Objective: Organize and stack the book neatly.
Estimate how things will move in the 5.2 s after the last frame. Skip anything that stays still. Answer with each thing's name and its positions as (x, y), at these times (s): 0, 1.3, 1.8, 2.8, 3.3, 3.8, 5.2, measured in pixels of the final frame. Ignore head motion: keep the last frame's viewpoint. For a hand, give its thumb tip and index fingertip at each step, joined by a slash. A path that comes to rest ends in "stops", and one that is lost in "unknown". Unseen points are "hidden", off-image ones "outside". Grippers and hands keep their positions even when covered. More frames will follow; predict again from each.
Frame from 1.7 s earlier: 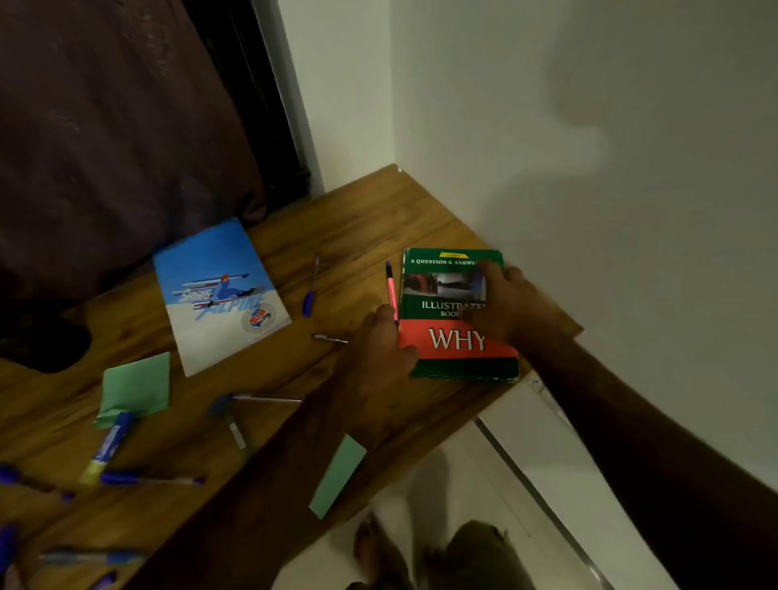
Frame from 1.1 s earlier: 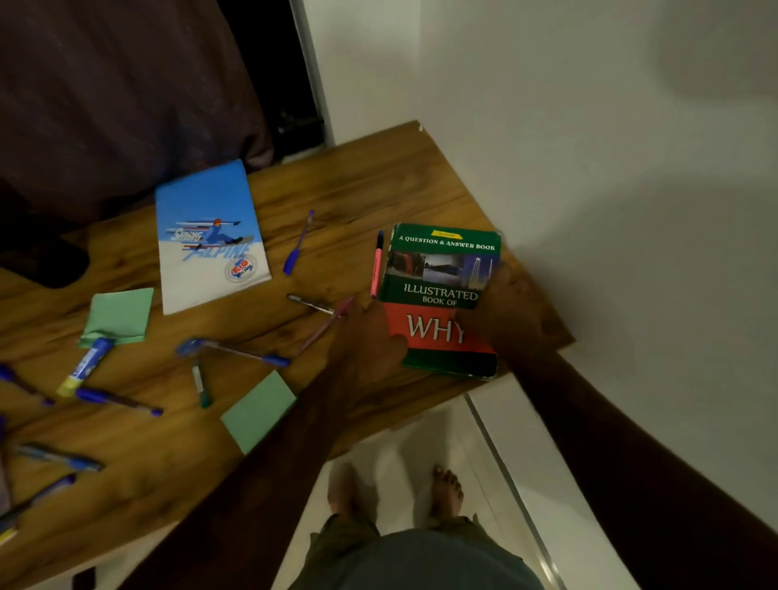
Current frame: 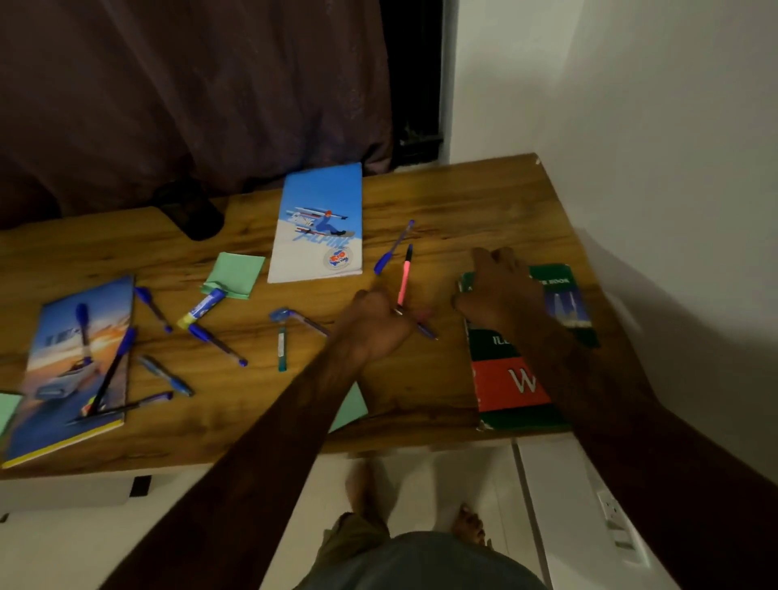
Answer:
blue and white Alpine skiing notebook: (319, 223) (314, 220) (359, 247) (529, 335) stops
Quiet Ride notebook with car cover: (73, 365) (73, 365) (73, 365) (73, 365) (73, 365) (73, 365) (98, 359)
clear pen with blue cap: (84, 331) (84, 331) (84, 331) (84, 331) (84, 331) (84, 331) (107, 309)
black pen with blue cap: (113, 367) (113, 367) (113, 367) (113, 367) (113, 367) (113, 367) (136, 361)
left hand: (420, 310)/(397, 303) (291, 231)/(289, 233) (333, 267)/(332, 249) (504, 370)/(472, 338) (398, 347)/(380, 329) (177, 348)/(169, 341) (48, 412)/(4, 415)
right hand: (455, 300)/(474, 260) (332, 229)/(347, 230) (387, 239)/(387, 232) (550, 345)/(581, 320) (429, 309)/(439, 282) (201, 327)/(208, 306) (105, 392)/(104, 340)

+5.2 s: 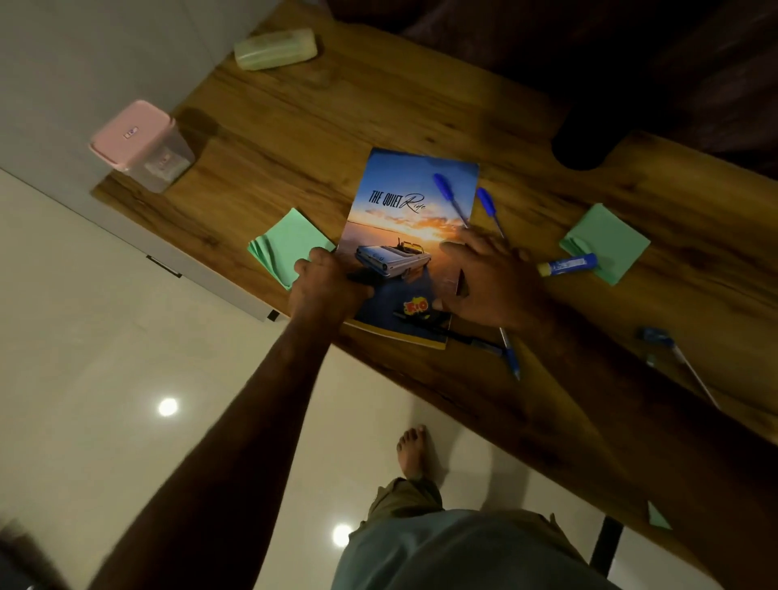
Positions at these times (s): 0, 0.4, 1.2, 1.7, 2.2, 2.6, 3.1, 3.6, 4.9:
Quiet Ride notebook with car cover: (405, 243) (397, 208) (394, 151) (484, 143) (700, 176) outside outside outside outside
clear pen with blue cap: (452, 201) (480, 203) hidden hidden hidden (498, 218) stops
black pen with blue cap: (462, 282) (475, 315) (482, 301) stops
left hand: (372, 288)/(327, 261) (372, 262)/(343, 225) (353, 236)/(332, 184) (457, 198)/(445, 159) outside outside outside outside outside
right hand: (432, 302)/(443, 238) (455, 307)/(469, 248) (454, 200)/(449, 178) (525, 185)/(546, 124) outside/(766, 229) outside outside outside outside

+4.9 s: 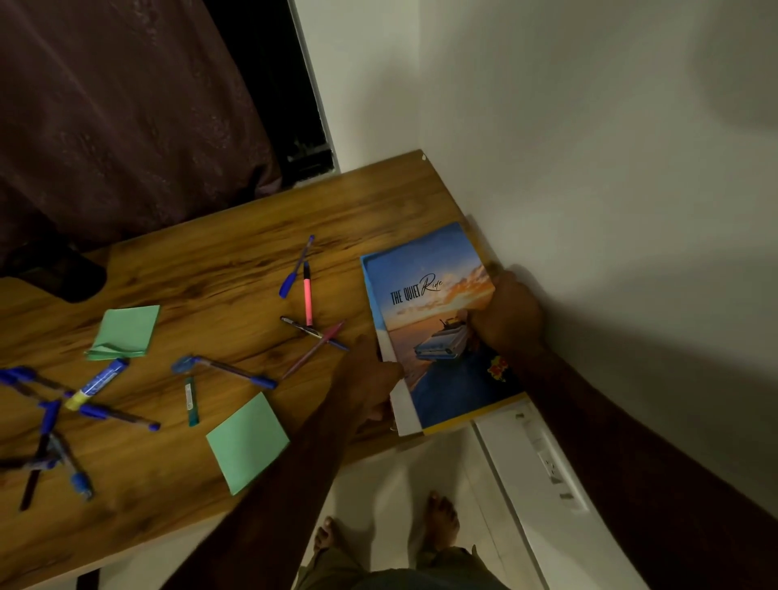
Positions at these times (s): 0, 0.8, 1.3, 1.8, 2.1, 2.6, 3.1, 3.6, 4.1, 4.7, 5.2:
green and red WHY book: hidden (436, 419) hidden hidden hidden hidden hidden (468, 288) (477, 319) (479, 316) (493, 279)
blue and white Alpine skiing notebook: (389, 347) (320, 309) (329, 296) (338, 282) (393, 305) (429, 315) (430, 320) (416, 332) (408, 335) (407, 335) (403, 331)
Quiet Ride notebook with car cover: (444, 322) (444, 314) (442, 324) (453, 328) (481, 325) (466, 409) (463, 415) (456, 429) (437, 434) (438, 432) (436, 428)
left hand: (403, 370)/(390, 345) (284, 333)/(265, 328) unknown
right hand: (453, 315)/(488, 285) (471, 300)/(478, 285) (469, 303)/(466, 300) (474, 313)/(467, 305) (477, 307)/(468, 304) (451, 320)/(466, 293) (446, 320)/(458, 297) (471, 319)/(473, 301) (475, 325)/(476, 312) (481, 328)/(484, 321) (504, 265)/(526, 269)

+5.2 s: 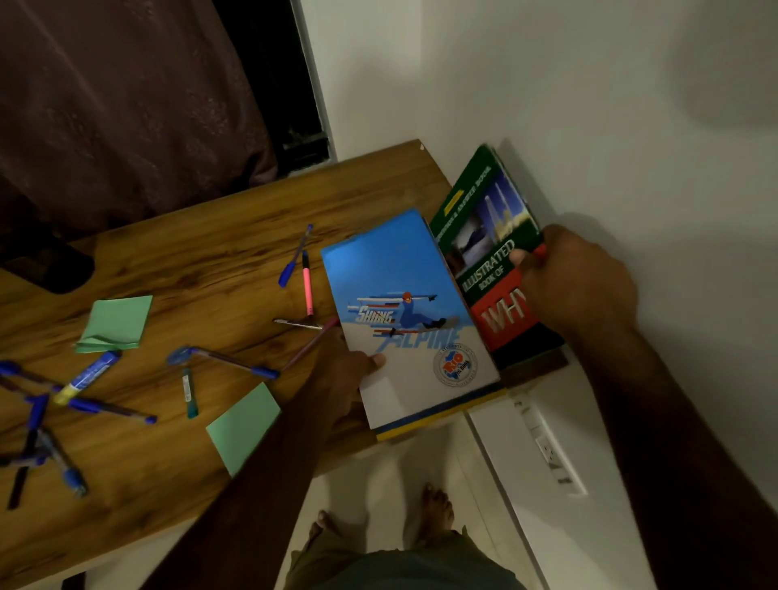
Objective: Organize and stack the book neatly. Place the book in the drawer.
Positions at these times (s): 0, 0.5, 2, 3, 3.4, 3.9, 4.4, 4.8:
green and red WHY book: (498, 265) (455, 247) (419, 313) (421, 307) stops
blue and white Alpine skiing notebook: (405, 320) (417, 370) (388, 257) (445, 401) stops
Quiet Ride notebook with car cover: (439, 416) (441, 416) (402, 427) (449, 415) stops
wooden desk drawer: hidden hidden (359, 484) (366, 453) (355, 462) (349, 510) (361, 562) outside
left hand: (387, 358)/(358, 335) (388, 357)/(378, 327) (370, 403)/(375, 397) (341, 477)/(332, 467) (349, 500)/(336, 463) (372, 589)/(362, 570) outside outside
right hand: (514, 248)/(534, 253) (504, 229)/(496, 242) (425, 436)/(416, 431) (409, 440)/(416, 432) (419, 460)/(423, 447) (446, 540)/(446, 525) outside outside

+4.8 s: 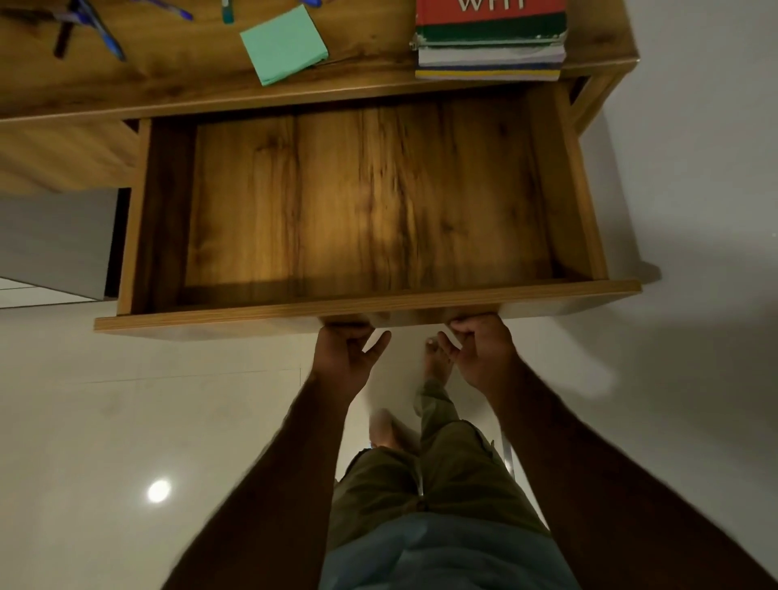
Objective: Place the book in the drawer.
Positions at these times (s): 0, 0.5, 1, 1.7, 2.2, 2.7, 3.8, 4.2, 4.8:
green and red WHY book: (491, 17) (491, 17) (491, 17) outside outside (489, 61) (479, 143) (480, 168) (486, 167)
blue and white Alpine skiing notebook: (491, 56) (491, 56) (491, 56) (484, 59) (486, 71) (482, 163) (484, 223) (472, 251) (460, 257)
Quiet Ride notebook with car cover: (489, 73) (489, 73) (489, 73) (480, 88) (483, 104) (475, 197) (477, 253) (465, 289) (448, 294)
left hand: (371, 335)/(367, 316) (394, 359)/(403, 363) (412, 113)/(420, 119) outside/(433, 6) (468, 1)/(425, 28) (440, 97)/(430, 84) (436, 188)/(419, 191) (445, 227)/(434, 216) (453, 238)/(429, 220)
right hand: (449, 326)/(452, 316) (432, 354)/(427, 364) (455, 89)/(446, 88) outside (536, 18)/(541, 15) (539, 120)/(545, 97) (520, 172)/(532, 171) (508, 240)/(526, 198) (481, 267)/(473, 226)

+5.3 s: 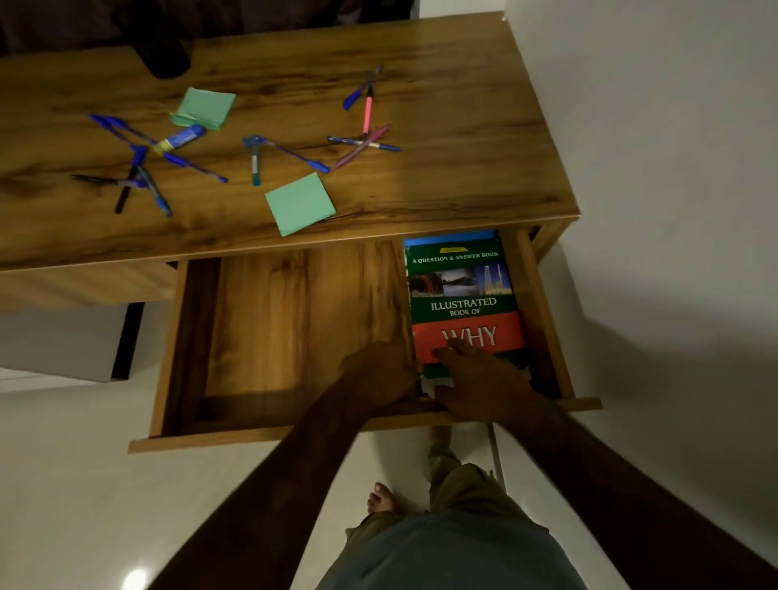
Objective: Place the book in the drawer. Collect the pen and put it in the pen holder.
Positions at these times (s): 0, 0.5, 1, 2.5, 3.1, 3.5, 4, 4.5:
green and red WHY book: (463, 307) (451, 321) (451, 321) hidden hidden hidden hidden hidden
blue and white Alpine skiing notebook: (450, 238) (441, 253) (441, 253) hidden hidden hidden hidden hidden
wooden desk drawer: (359, 335) (361, 341) (359, 330) (364, 261) (366, 256) (376, 254) (342, 259) (342, 259)
left hand: (421, 366)/(414, 343) (347, 432)/(359, 414) (350, 399)/(351, 386) (332, 268)/(345, 230) (337, 265)/(346, 229) (337, 271)/(345, 235) (304, 228)/(310, 206) (266, 198)/(265, 192)
right hand: (432, 389)/(434, 353) (403, 434)/(401, 410) (405, 403)/(402, 388) (395, 252)/(392, 221) (392, 249)/(384, 219) (393, 257)/(386, 224) (334, 221)/(342, 196) (293, 161)/(289, 158)

